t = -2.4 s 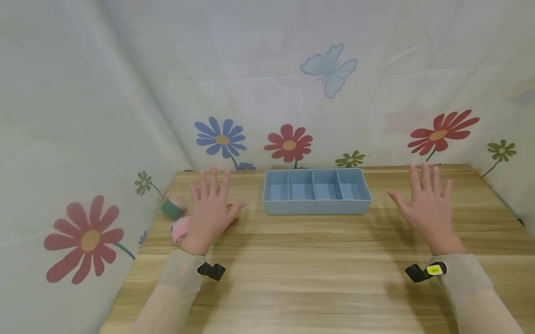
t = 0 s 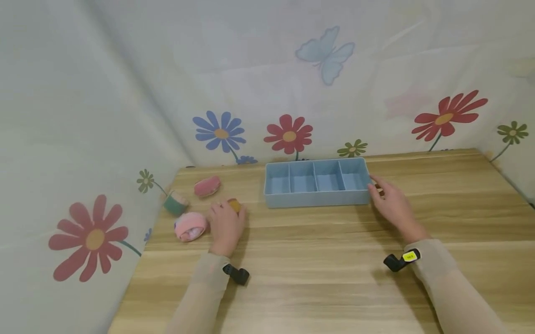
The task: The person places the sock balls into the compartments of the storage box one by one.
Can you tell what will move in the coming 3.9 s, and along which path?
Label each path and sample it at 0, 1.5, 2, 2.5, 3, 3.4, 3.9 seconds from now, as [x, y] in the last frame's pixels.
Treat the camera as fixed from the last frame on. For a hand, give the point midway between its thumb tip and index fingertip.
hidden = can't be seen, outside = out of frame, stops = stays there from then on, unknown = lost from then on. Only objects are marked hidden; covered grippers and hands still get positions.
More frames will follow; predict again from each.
yellow and purple sock ball: [232, 208] [233, 197] [239, 187] [246, 181] [259, 173] [270, 173] [278, 180]
left hand: [231, 205] [230, 195] [238, 185] [248, 178] [259, 173] [268, 172] [277, 180]

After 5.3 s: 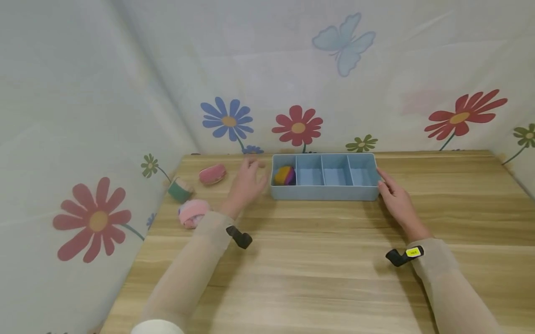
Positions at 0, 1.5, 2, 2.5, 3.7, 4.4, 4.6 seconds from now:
light pink sock ball: [194, 213] [194, 213] [194, 213] [195, 212] [200, 213] [214, 207] [217, 206]
left hand: [260, 170] [219, 196] [194, 201] [195, 208] [195, 208] [210, 201] [214, 200]

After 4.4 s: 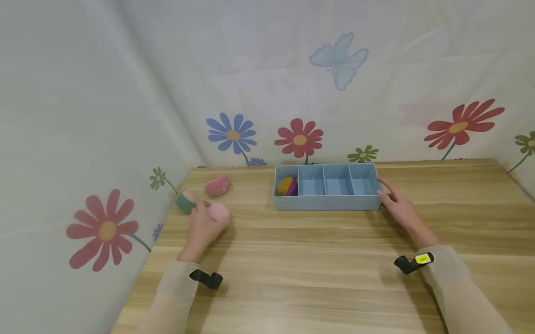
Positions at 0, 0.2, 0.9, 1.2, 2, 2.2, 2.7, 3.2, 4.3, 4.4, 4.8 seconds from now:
light pink sock ball: [217, 214] [221, 213] [233, 201] [237, 197] [257, 186] [263, 185] [278, 182] [286, 180] [309, 178] stops
left hand: [215, 210] [218, 208] [231, 198] [235, 195] [254, 184] [259, 183] [274, 180] [282, 178] [304, 176] stops

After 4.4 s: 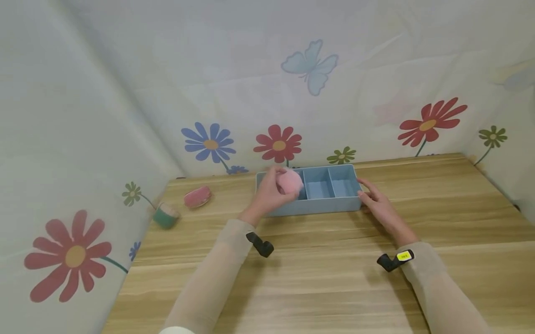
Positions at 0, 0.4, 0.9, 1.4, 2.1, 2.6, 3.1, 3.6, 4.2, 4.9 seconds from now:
left hand: [285, 181] [289, 182] [291, 183] [291, 184] [289, 186] [279, 179] [266, 174] [253, 174] [236, 178] [212, 190]

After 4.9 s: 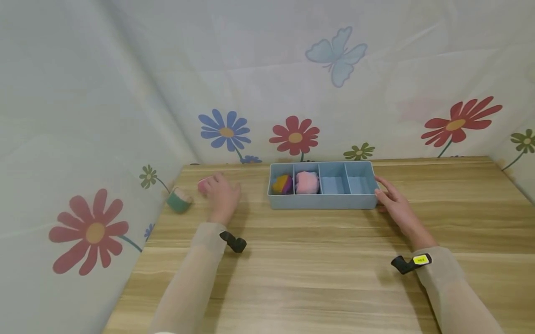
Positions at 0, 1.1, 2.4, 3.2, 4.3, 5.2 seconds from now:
dark pink sock ball: [208, 185] [208, 185] [214, 181] [216, 180] [233, 174] [251, 168]
left hand: [226, 180] [215, 181] [214, 180] [215, 179] [231, 173] [248, 168]

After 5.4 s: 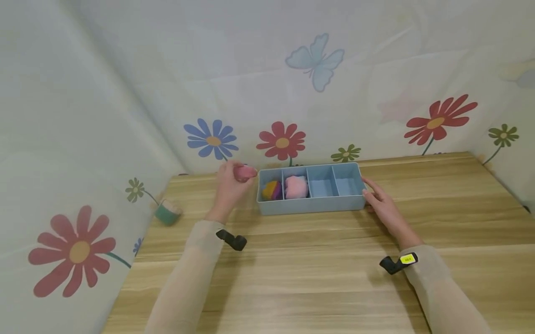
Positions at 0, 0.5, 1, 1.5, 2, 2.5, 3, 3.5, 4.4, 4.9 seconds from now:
dark pink sock ball: [244, 173] [261, 170] [275, 170] [289, 174] [298, 177] [310, 180] [319, 180] [322, 180] [326, 183] [323, 186]
left hand: [244, 172] [259, 170] [275, 171] [288, 173] [296, 178] [307, 181] [316, 182] [319, 182] [323, 184] [320, 186]

